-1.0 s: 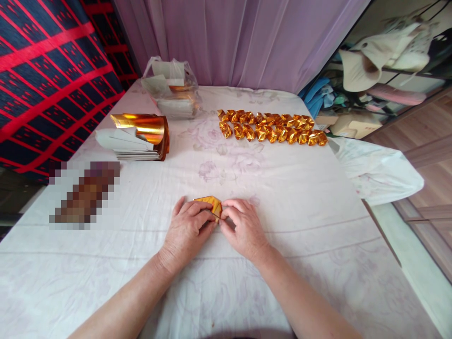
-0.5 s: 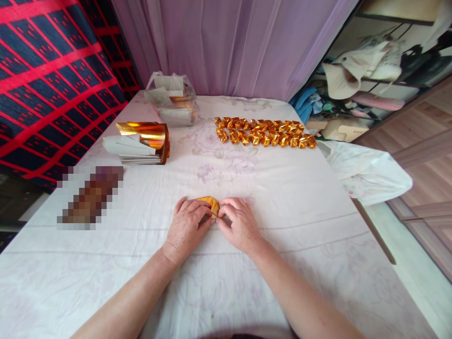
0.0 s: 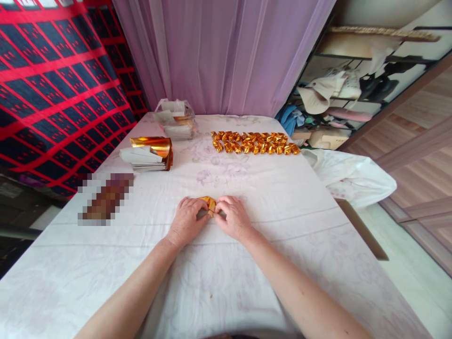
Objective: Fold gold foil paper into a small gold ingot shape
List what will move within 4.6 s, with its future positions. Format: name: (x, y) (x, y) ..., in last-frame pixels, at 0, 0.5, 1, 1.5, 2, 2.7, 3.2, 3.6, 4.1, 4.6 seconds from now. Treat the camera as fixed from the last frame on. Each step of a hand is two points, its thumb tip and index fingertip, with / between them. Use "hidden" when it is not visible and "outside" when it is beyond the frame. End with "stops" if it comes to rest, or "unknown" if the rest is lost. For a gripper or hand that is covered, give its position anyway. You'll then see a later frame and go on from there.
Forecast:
left hand: (206, 214)/(207, 212) (206, 213)/(207, 209) (204, 213)/(208, 207) (202, 215)/(207, 209) (199, 215)/(206, 210) (205, 232)/(211, 222) (207, 232)/(210, 218) (205, 230)/(210, 221) (191, 216)/(198, 201) (204, 219)/(209, 204)

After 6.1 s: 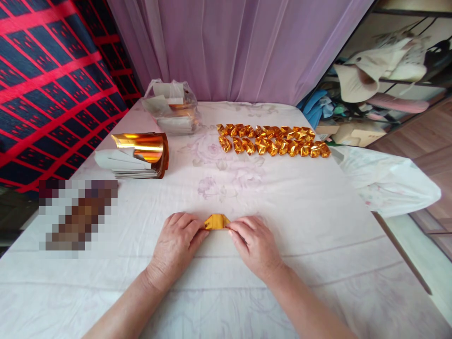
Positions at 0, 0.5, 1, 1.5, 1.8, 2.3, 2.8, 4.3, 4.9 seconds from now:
left hand: (206, 230)/(204, 230) (205, 225)/(201, 228) (204, 223)/(200, 229) (205, 222)/(200, 229) (204, 223)/(199, 230) (201, 222)/(200, 226) (201, 221)/(202, 222) (197, 228)/(204, 227) (196, 229)/(203, 225)
right hand: (233, 229)/(227, 230) (232, 225)/(230, 227) (232, 223)/(230, 226) (232, 222)/(230, 228) (232, 222)/(229, 227) (232, 222)/(229, 226) (231, 224)/(223, 224) (226, 226)/(211, 217) (224, 226)/(206, 218)

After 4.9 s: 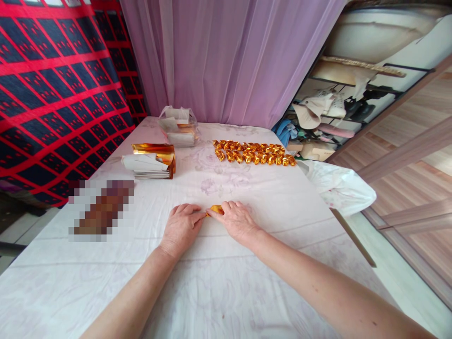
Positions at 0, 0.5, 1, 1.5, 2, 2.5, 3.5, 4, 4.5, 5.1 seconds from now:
left hand: (201, 218)/(207, 215) (205, 219)/(208, 218) (205, 219)/(207, 217) (216, 227)/(215, 211) (217, 228)/(220, 214) (217, 228)/(219, 214) (217, 228)/(219, 214) (212, 229)/(213, 213) (207, 232)/(207, 216) (207, 233)/(207, 216)
right hand: (224, 215)/(208, 211) (226, 213)/(214, 207) (220, 213)/(218, 208) (224, 216)/(220, 211) (226, 227)/(222, 214) (232, 225)/(230, 213) (234, 228)/(231, 211) (220, 230)/(218, 211) (228, 231)/(226, 213) (211, 231)/(208, 213)

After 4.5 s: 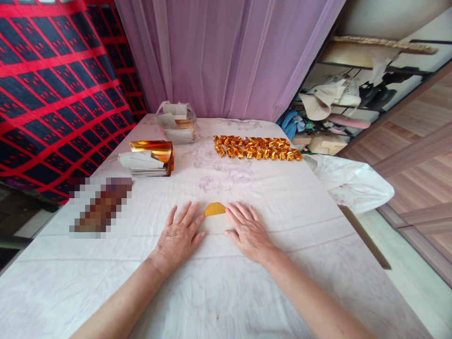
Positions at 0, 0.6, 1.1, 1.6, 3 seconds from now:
right hand: (226, 229)/(224, 210) (209, 229)/(206, 211) (210, 224)/(209, 206) (208, 227)/(206, 210) (222, 230)/(222, 210)

